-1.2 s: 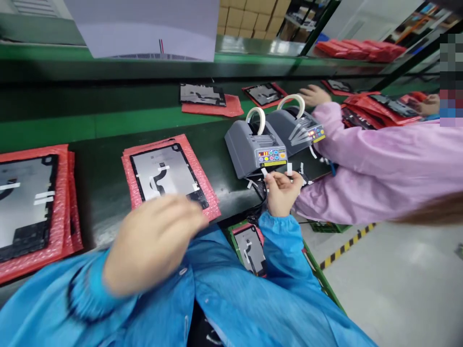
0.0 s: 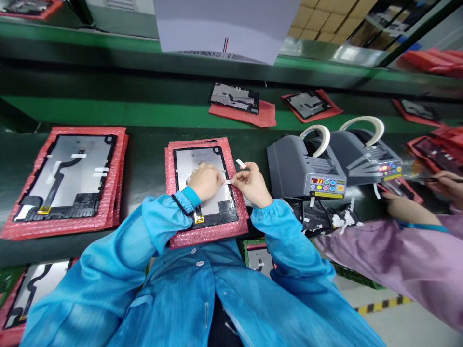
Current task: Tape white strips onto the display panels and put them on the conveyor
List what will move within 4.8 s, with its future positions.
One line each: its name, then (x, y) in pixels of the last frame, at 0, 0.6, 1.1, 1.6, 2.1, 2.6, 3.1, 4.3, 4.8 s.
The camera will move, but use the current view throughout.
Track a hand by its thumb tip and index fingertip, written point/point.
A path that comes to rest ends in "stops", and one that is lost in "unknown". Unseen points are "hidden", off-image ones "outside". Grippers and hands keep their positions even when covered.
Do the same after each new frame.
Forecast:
display panel on red bubble wrap: (204, 188) (204, 188) (204, 188) (204, 188) (204, 188) (204, 188) (204, 188) (187, 189) (73, 182)
white tape strip: (229, 181) (226, 183) hidden hidden hidden hidden hidden (215, 180) (108, 175)
white tape strip: (241, 164) (237, 166) (222, 176) (224, 178) (221, 175) (224, 175) (225, 178) (213, 174) (107, 170)
left hand: (222, 179)/(218, 185) (221, 182)/(216, 187) (231, 172)/(225, 174) (208, 178)/(206, 182) (220, 175)/(216, 180) (219, 173)/(216, 177) (220, 175)/(216, 180) (140, 181)/(144, 182) (24, 179)/(28, 183)
right hand: (230, 180)/(241, 169) (226, 182)/(238, 171) (224, 178)/(226, 180) (228, 183)/(227, 182) (221, 176)/(227, 177) (224, 172)/(229, 176) (226, 176)/(229, 180) (197, 162)/(197, 159) (116, 143)/(126, 141)

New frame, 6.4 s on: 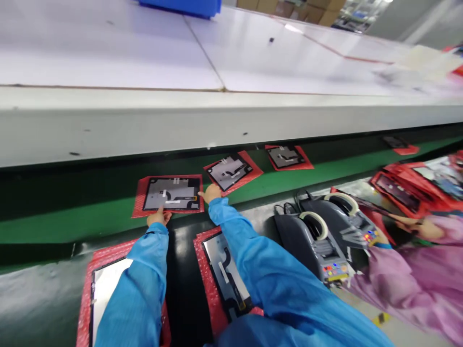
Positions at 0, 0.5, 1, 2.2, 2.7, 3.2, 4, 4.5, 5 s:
display panel on red bubble wrap: (172, 194) (181, 182) (221, 172) hidden hidden (253, 175) (123, 323) (121, 308) (121, 315)
display panel on red bubble wrap: (229, 171) (229, 171) (229, 182) hidden hidden hidden hidden hidden hidden
right hand: (194, 194)/(203, 188) (195, 180)/(199, 175) (231, 166)/(231, 163) unknown

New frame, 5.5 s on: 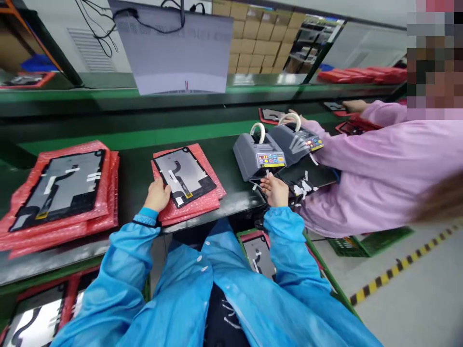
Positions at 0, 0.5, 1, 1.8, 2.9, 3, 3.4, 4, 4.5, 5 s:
white tape strip: (268, 174) (196, 161) (180, 168) stops
white tape strip: hidden hidden hidden hidden (270, 172) (269, 171) (213, 175) (201, 172) stops
white tape strip: hidden hidden hidden hidden (284, 170) (285, 169) (217, 158) (206, 155) stops
left hand: (168, 186)/(167, 182) (171, 173)/(175, 168) (179, 180)/(184, 173) (178, 179)/(183, 173) (194, 171)/(196, 167) (196, 171)/(198, 167) (213, 175)/(209, 176) (199, 172)/(196, 177) (200, 173)/(196, 179) (194, 169)/(192, 168)
right hand: (267, 169)/(265, 178) (199, 161)/(203, 167) (183, 166)/(183, 169) (219, 166)/(224, 180) (270, 171)/(285, 177) (271, 173)/(287, 178) (212, 176)/(223, 165) (202, 170)/(211, 161) stops

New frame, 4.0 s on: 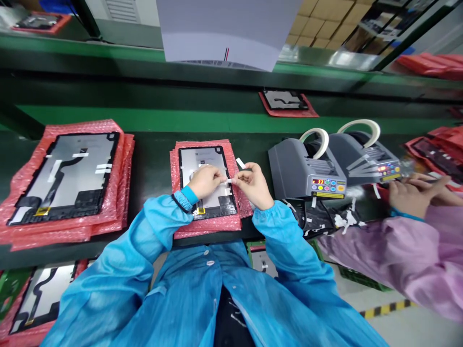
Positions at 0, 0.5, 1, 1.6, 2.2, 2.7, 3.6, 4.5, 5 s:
display panel on red bubble wrap: (207, 183) (207, 183) (207, 183) (207, 183) (207, 183) (207, 183) (198, 179) (63, 180) (63, 180)
white tape strip: (229, 180) (228, 179) (225, 180) (225, 180) hidden hidden (222, 174) (99, 170) (99, 170)
white tape strip: (241, 163) (236, 162) (238, 163) (228, 171) (225, 174) (227, 175) (222, 168) (100, 166) (100, 166)
left hand: (225, 178)/(221, 183) (225, 177)/(219, 183) (219, 172)/(216, 170) (223, 167)/(221, 172) (222, 171)/(217, 177) (222, 174)/(217, 174) (167, 176)/(166, 180) (146, 196)/(151, 182) (238, 196)/(241, 191)
right hand: (231, 179)/(243, 169) (229, 178)/(239, 168) (231, 175)/(240, 167) (233, 169)/(233, 171) (228, 173)/(230, 176) (224, 175)/(234, 176) (216, 159)/(214, 149) (272, 213)/(269, 218) (335, 209)/(326, 211)

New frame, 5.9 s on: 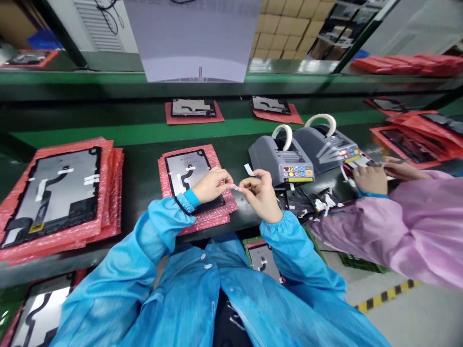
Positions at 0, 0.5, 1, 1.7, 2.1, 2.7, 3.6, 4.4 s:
display panel on red bubble wrap: (195, 183) (195, 183) (195, 183) (195, 183) (195, 183) (195, 183) (194, 184) (183, 181)
white tape strip: (236, 187) (213, 177) (212, 177) (210, 178) (210, 178) (210, 178) (209, 179) (202, 170)
white tape strip: (248, 169) (222, 161) (220, 162) (217, 165) (212, 169) (211, 174) (209, 175) (204, 165)
left hand: (235, 186)/(231, 187) (209, 177)/(208, 182) (209, 175)/(206, 180) (203, 169)/(202, 169) (206, 168)/(203, 173) (206, 172)/(205, 177) (169, 181)/(164, 184) (158, 180)/(161, 181)
right hand: (238, 189)/(251, 177) (214, 175)/(225, 165) (213, 176)/(221, 165) (215, 167)/(220, 167) (212, 168)/(213, 170) (213, 172)/(214, 174) (215, 171)/(219, 173) (193, 163)/(195, 155)

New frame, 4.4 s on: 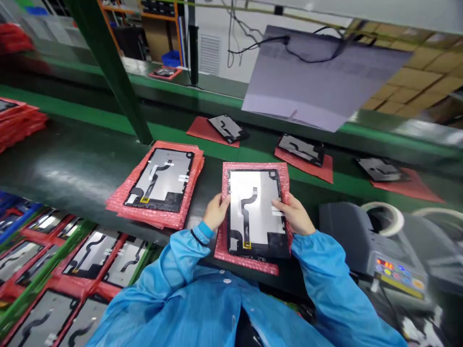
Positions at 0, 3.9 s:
display panel on red bubble wrap: (256, 212) (170, 167)
display panel on red bubble wrap: (226, 128) (264, 151)
white tape strip: (276, 209) (188, 175)
white tape strip: (276, 203) (189, 172)
left hand: (228, 197)/(228, 197) (266, 153)/(264, 162)
right hand: (273, 200)/(272, 190) (284, 147)/(287, 149)

